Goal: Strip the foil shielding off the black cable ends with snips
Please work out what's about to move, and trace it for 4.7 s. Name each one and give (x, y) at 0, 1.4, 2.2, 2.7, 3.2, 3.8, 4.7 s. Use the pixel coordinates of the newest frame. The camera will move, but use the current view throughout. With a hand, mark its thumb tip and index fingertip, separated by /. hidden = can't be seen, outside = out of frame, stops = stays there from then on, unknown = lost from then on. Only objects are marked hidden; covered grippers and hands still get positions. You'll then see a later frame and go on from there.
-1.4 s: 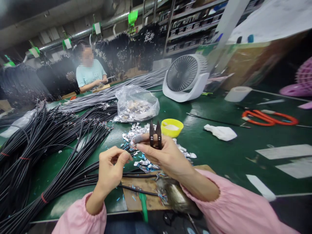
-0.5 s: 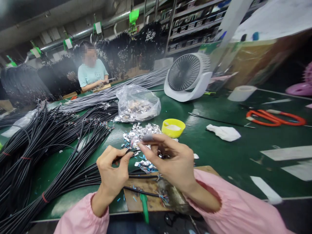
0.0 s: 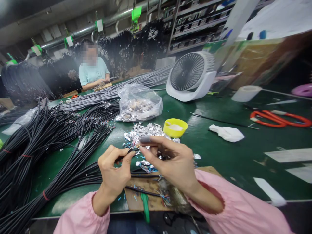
dark metal snips: (163, 154) hidden hidden hidden (144, 136) (144, 150) (152, 149)
right hand: (141, 146)/(139, 142) (131, 159)/(132, 166) (136, 140)/(125, 141) (139, 148)/(135, 151) (133, 134)/(129, 134) (129, 145)/(131, 139) (134, 142)/(130, 145)

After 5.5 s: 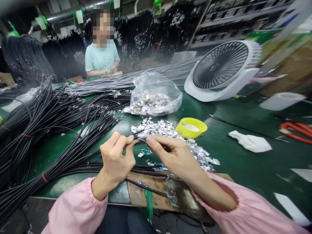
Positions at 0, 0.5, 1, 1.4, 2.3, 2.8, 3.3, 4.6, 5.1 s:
dark metal snips: (167, 148) (168, 144) (168, 140) (162, 152) (164, 140) (165, 146) (167, 135) (167, 149) (168, 151)
black cable: (133, 137) (133, 140) (135, 143) (135, 147) (133, 143) (134, 142) (132, 143) (132, 142) (131, 141)
left hand: (131, 139)/(132, 145) (135, 136)/(136, 143) (138, 143)/(139, 148) (144, 144)/(139, 163) (138, 142)/(136, 146) (137, 140)/(140, 152) (136, 142)/(135, 148) (135, 141)/(139, 138) (132, 140)/(136, 148)
right hand: (145, 137)/(149, 152) (145, 135)/(146, 143) (147, 142)/(149, 146) (151, 144)/(143, 148) (144, 136)/(153, 147) (149, 139)/(144, 142) (146, 136)/(151, 150) (145, 139)/(135, 144) (146, 139)/(137, 143)

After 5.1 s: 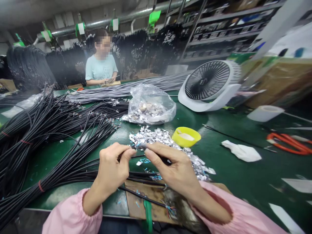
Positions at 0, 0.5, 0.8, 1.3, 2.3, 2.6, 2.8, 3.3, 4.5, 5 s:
dark metal snips: (165, 160) (163, 148) (160, 151) (160, 155) (162, 150) (166, 154) (165, 156) (165, 154) (160, 145) (169, 159)
black cable: (130, 149) (133, 154) (133, 157) (132, 151) (132, 151) (132, 150) (133, 150) (133, 151) (136, 154) (132, 150)
left hand: (131, 148)/(134, 157) (139, 154)/(140, 157) (137, 151)/(138, 165) (137, 151)/(138, 162) (136, 151)/(137, 161) (137, 151)/(137, 158) (136, 150)/(137, 158) (137, 151)/(138, 159) (134, 153)/(142, 154) (133, 152)/(137, 150)
right hand: (144, 148)/(136, 151) (143, 146)/(148, 151) (142, 148)/(145, 155) (142, 147)/(142, 155) (146, 146)/(148, 153) (147, 148)/(145, 151) (148, 149)/(144, 152) (148, 148)/(146, 154) (144, 145)/(144, 155) (148, 149)/(139, 153)

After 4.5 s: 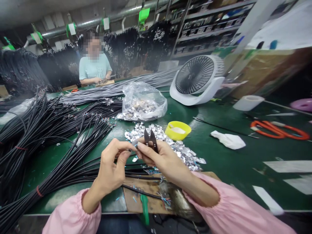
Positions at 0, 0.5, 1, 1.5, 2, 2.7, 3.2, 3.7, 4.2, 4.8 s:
dark metal snips: (151, 141) (159, 154) (159, 154) (156, 155) (152, 155) (180, 149) (157, 159) (158, 149) (155, 149) (155, 150)
black cable: (130, 152) (125, 148) (125, 149) (122, 148) (127, 156) (126, 156) (130, 155) (126, 152) stops
left hand: (128, 151)/(135, 151) (127, 150)/(130, 148) (126, 150)/(130, 147) (128, 145)/(127, 159) (134, 153)/(133, 167) (138, 149)/(125, 167) (140, 151)/(131, 166) (135, 148)/(129, 161) (133, 150)/(130, 161) (136, 150)/(131, 159)
right hand: (135, 143)/(137, 152) (140, 146)/(132, 151) (138, 146)/(131, 150) (138, 146)/(130, 150) (134, 151)/(140, 159) (157, 140)/(152, 152) (141, 144)/(145, 157) (138, 146)/(138, 153) (140, 148)/(140, 156) (138, 150)/(137, 154)

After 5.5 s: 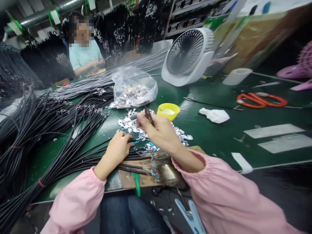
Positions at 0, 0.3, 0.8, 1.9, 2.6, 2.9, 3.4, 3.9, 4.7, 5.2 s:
dark metal snips: (149, 118) (149, 119) (143, 127) (144, 135) (144, 129) (148, 127) (135, 149) (147, 130) (143, 128) (141, 134)
black cable: (129, 140) (129, 133) (119, 133) (117, 131) (119, 134) (120, 133) (116, 136) (119, 134) (119, 135) (114, 132)
left hand: (130, 142)/(131, 142) (130, 134)/(134, 135) (122, 130)/(123, 129) (115, 132)/(118, 130) (120, 133)/(123, 136) (123, 134)/(125, 134) (121, 132)/(122, 143) (123, 134)/(125, 137) (118, 135)/(122, 133) (113, 136)/(118, 131)
right hand: (137, 113)/(137, 126) (136, 114)/(138, 125) (127, 124)/(135, 134) (126, 127)/(123, 138) (127, 129)/(127, 132) (131, 131)/(128, 132) (137, 135)/(126, 139) (129, 127)/(128, 133) (125, 127)/(130, 138) (128, 128)/(121, 133)

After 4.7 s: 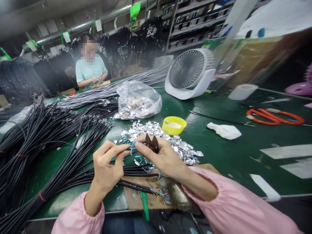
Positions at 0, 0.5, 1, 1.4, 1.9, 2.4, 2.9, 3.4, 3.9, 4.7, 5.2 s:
dark metal snips: (152, 144) (150, 149) (153, 151) (156, 151) (154, 153) (153, 142) (167, 134) (151, 149) (153, 151) stops
black cable: (126, 149) (121, 145) (122, 146) (121, 148) (120, 149) (128, 154) (119, 152) (124, 151) (119, 149) (121, 149) (122, 149)
left hand: (124, 148)/(129, 146) (120, 149)/(124, 144) (120, 149)/(125, 144) (122, 147)/(123, 145) (127, 144)/(125, 163) (131, 151)/(134, 158) (130, 145)/(124, 162) (132, 148)/(132, 162) (124, 150)/(124, 155) (122, 150)/(125, 151) (121, 150)/(125, 152)
right hand: (133, 142)/(138, 152) (136, 143)/(128, 147) (135, 143)/(126, 148) (136, 142)/(127, 146) (137, 144)/(130, 149) (134, 142)/(139, 148) (155, 124)/(151, 129) (136, 143)/(134, 147) (134, 141)/(127, 142) (133, 143)/(128, 151) (133, 144)/(128, 152)

